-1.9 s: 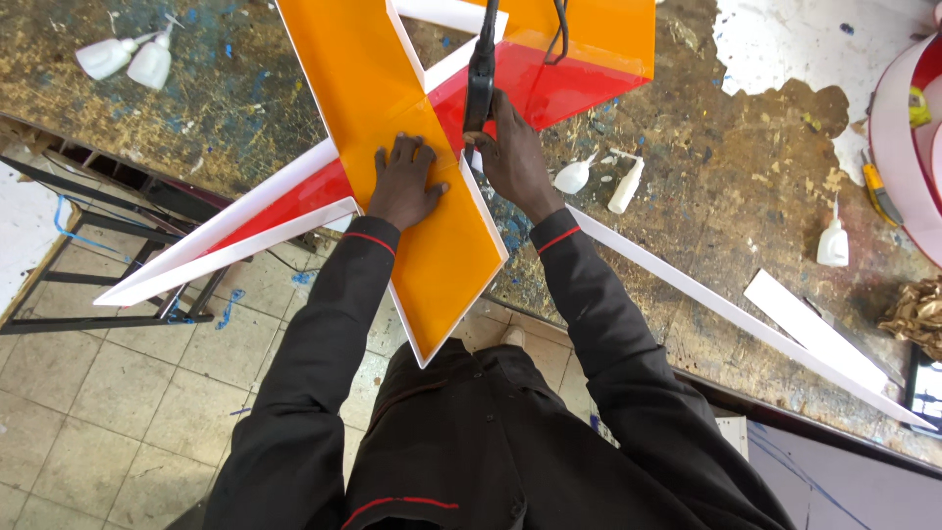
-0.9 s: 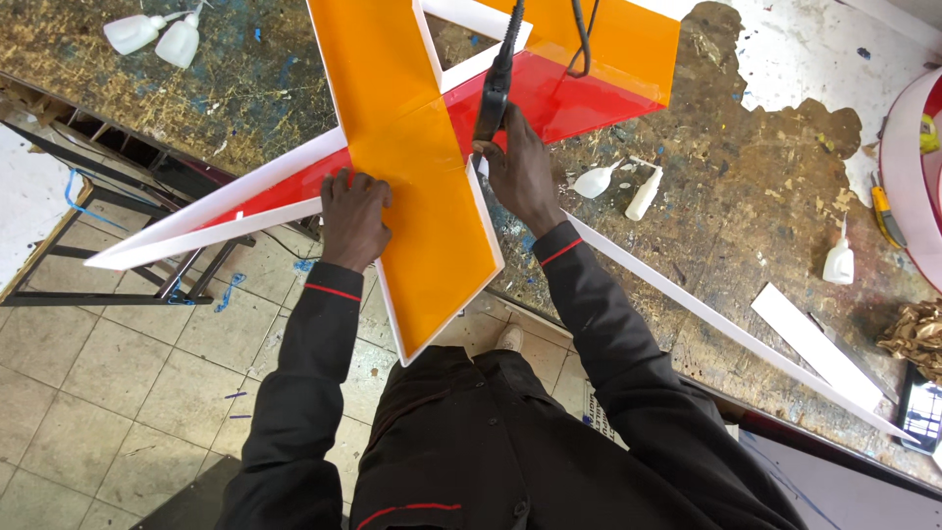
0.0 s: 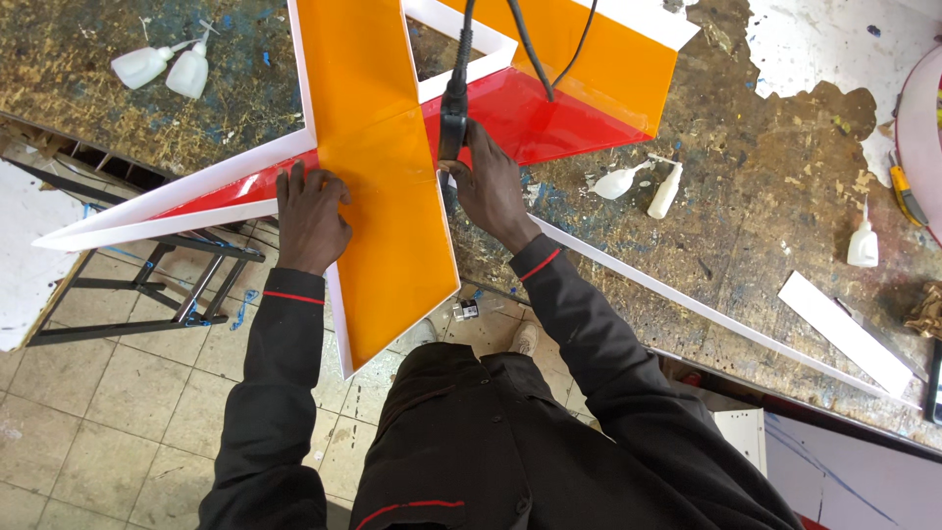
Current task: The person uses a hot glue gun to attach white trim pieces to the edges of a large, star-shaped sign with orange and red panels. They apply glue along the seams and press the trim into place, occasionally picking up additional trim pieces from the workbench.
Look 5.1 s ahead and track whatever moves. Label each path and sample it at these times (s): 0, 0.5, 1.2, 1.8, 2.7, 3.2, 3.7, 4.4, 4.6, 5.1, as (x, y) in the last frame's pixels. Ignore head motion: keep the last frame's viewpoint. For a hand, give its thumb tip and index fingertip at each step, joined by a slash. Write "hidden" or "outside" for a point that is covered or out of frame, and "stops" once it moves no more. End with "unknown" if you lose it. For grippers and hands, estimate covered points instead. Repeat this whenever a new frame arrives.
black corded heating iron: (452, 125) (453, 131) (442, 138) (431, 140) (435, 118) (436, 116) (440, 125) (469, 121) (540, 160) (634, 114)
long white trim strip: (692, 305) (692, 305) (692, 305) (692, 305) (667, 239) (674, 225) (675, 221) (607, 247) stops
left hand: (334, 221)/(341, 206) (448, 189)/(443, 132) (456, 159)/(450, 110) (457, 165)/(449, 113) (466, 138)/(458, 109) (466, 133)/(459, 108) (453, 143)/(447, 128) (477, 150)/(467, 109) (510, 174)/(520, 135) (454, 277)/(450, 211)
right hand: (437, 162)/(453, 124) (446, 160)/(459, 124) (447, 165)/(452, 126) (460, 186)/(458, 128) (544, 197)/(538, 200) (544, 191)/(539, 190) (540, 194)/(538, 191) (517, 210)/(527, 177) (502, 181)/(535, 114) (625, 124)/(657, 87)

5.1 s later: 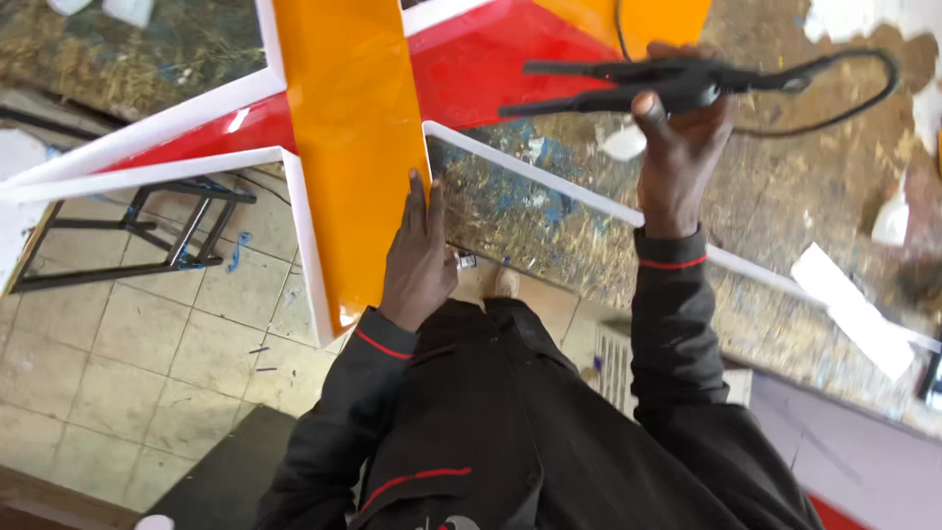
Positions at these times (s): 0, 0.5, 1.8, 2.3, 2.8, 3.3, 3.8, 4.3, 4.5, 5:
orange and red star-shaped sign: (400, 66) (387, 86) (369, 55) (364, 45) stops
black corded heating iron: (655, 85) (616, 93) (406, 128) (388, 121) (376, 100) (371, 91) (389, 103) (381, 98) (376, 87) (394, 97)
left hand: (442, 252)/(437, 181) (406, 257)/(395, 186) (366, 151)/(362, 114) (367, 151)/(370, 111) (386, 156)/(379, 125) (386, 152)/(377, 127) (387, 151)/(379, 131) (380, 145)/(368, 125) (381, 143)/(368, 118) (374, 130)/(374, 87)
right hand: (643, 99)/(688, 51) (618, 109)/(641, 49) (367, 144)/(371, 111) (355, 137)/(358, 99) (345, 114)/(362, 64) (337, 109)/(353, 56) (358, 132)/(381, 82) (343, 118)/(353, 85) (344, 107)/(352, 74) (355, 109)/(359, 93)

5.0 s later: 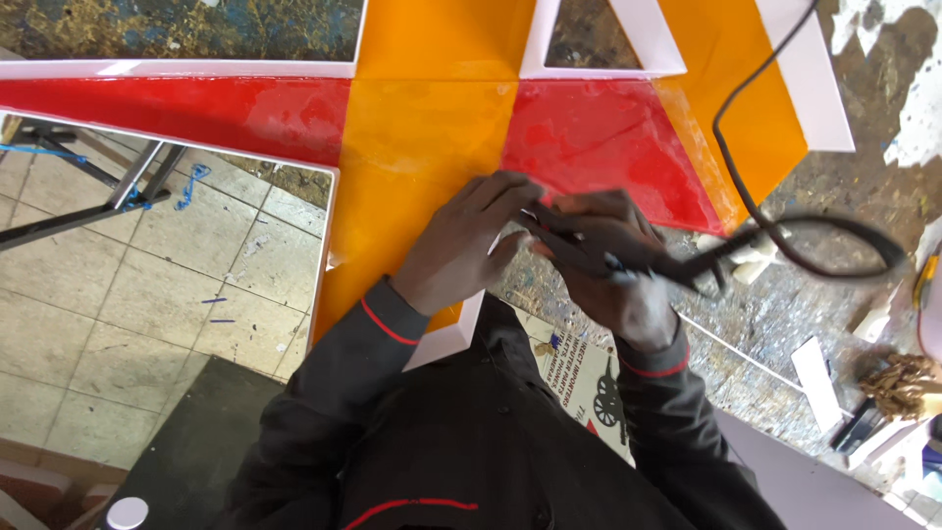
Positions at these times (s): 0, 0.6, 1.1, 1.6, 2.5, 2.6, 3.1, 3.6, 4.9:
black corded heating iron: (596, 247) (602, 236) (549, 211) (554, 214) (566, 221) (572, 223) (573, 222) (561, 213) (536, 212)
left hand: (526, 235)/(543, 193) (632, 309)/(633, 236) (587, 285)/(613, 237) (574, 272)/(586, 238) (609, 321)/(600, 235) (611, 324)/(598, 230) (568, 249)/(588, 190) (560, 242)/(563, 218) (545, 245)/(552, 201)
right hand: (532, 234)/(551, 227) (539, 239)/(601, 160) (501, 222)/(554, 150) (524, 228)/(549, 193) (530, 226)/(554, 181) (526, 232)/(579, 165) (558, 260)/(634, 190) (656, 311)/(679, 276) (732, 198)/(739, 161)

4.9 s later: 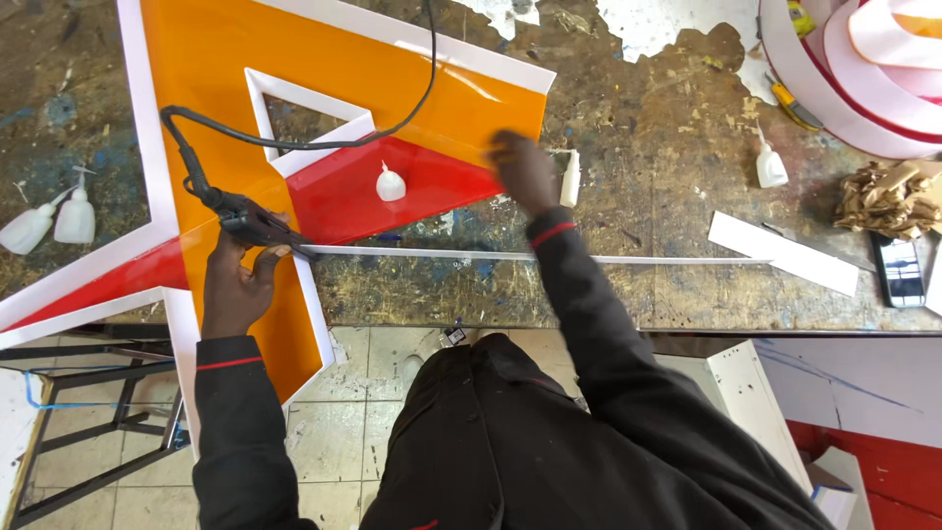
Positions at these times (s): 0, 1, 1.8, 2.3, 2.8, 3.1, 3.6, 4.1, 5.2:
black corded heating iron: (253, 224) (266, 224) (259, 223) (258, 223) (256, 218) (253, 220) (267, 226) (261, 227) (551, 86)
long white trim strip: (537, 256) (537, 256) (544, 168) (545, 177) (557, 186) (557, 187) (556, 184) (560, 174) (557, 181)
left hand: (283, 242)/(268, 214) (288, 238)/(272, 205) (282, 240)/(264, 213) (288, 240)/(276, 217) (282, 236)/(268, 203) (282, 244)/(248, 193) (288, 249)/(282, 217) (280, 245)/(278, 222) (470, 190)/(458, 131)
right hand: (488, 153)/(488, 131) (574, 274)/(570, 244) (556, 159)/(553, 163) (554, 173)/(552, 170) (541, 193)/(539, 187) (524, 195)/(520, 192) (518, 192)/(516, 189) (516, 184)/(510, 181) (531, 123)/(536, 50)

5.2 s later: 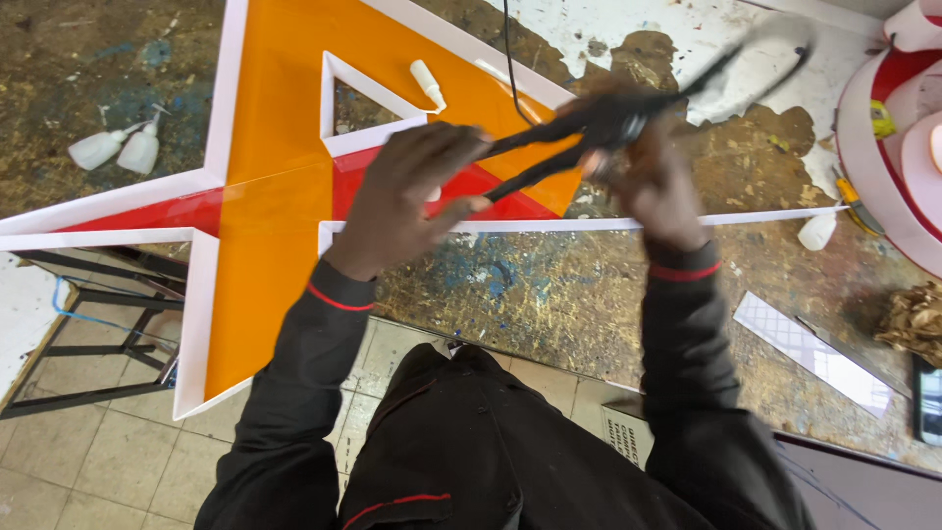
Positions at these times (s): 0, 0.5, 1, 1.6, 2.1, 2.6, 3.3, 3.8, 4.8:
orange and red star-shaped sign: (327, 162) (327, 162) (327, 162) (317, 167) (329, 183) (325, 189) (340, 192) stops
black corded heating iron: (596, 125) (700, 2) (669, 111) (650, 108) stops
long white trim strip: (589, 224) (589, 224) (589, 224) (589, 224) (549, 262) (527, 263) (542, 264) (488, 256) (443, 255)
left hand: (484, 202)/(486, 143) (376, 286)/(381, 270) (338, 257)/(344, 250) (345, 294)/(314, 274) (359, 235)/(325, 238) (360, 237)/(337, 246) (357, 246)/(342, 247) (360, 241)/(343, 248) (352, 253)/(342, 242)
right hand: (558, 152)/(581, 84) outside (597, 106)/(599, 85) (533, 93)/(541, 56) (562, 143)/(561, 130) (397, 260)/(378, 228) (372, 249)/(372, 249) (371, 244)/(365, 247) (322, 230)/(330, 236)

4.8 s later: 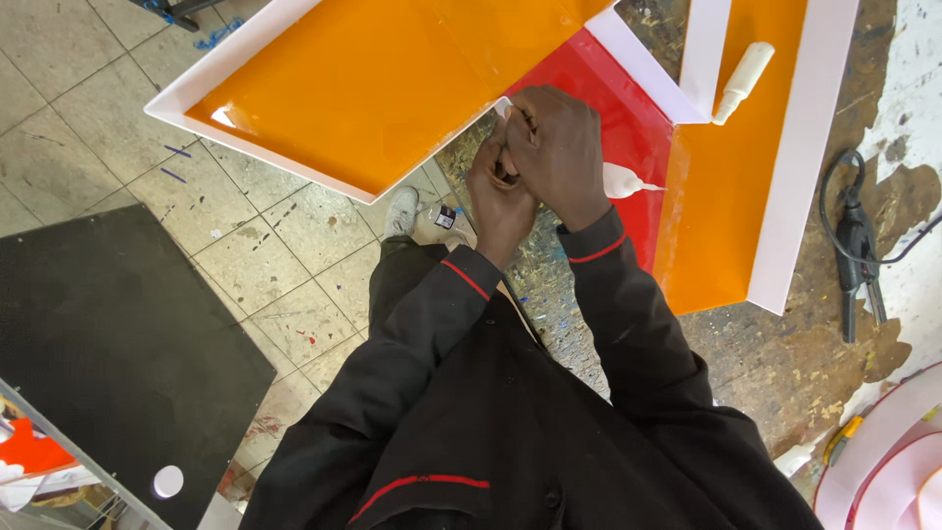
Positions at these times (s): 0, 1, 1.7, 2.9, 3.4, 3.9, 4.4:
orange and red star-shaped sign: (552, 59) (552, 59) (552, 59) (552, 59) (552, 59) (559, 55) (568, 46)
long white trim strip: (574, 221) (581, 217) (570, 214) (573, 221) (622, 286) (618, 294) (616, 284)
left hand: (510, 149)/(507, 124) (543, 162)/(504, 118) (542, 156)/(504, 114) (539, 157)/(500, 112) (547, 147)/(505, 105) stops
right hand: (519, 114)/(521, 130) (513, 113)/(510, 98) (528, 115)/(519, 103) (530, 109)/(521, 112) (602, 121)/(597, 98) (613, 37)/(637, 38) (607, 32)/outside

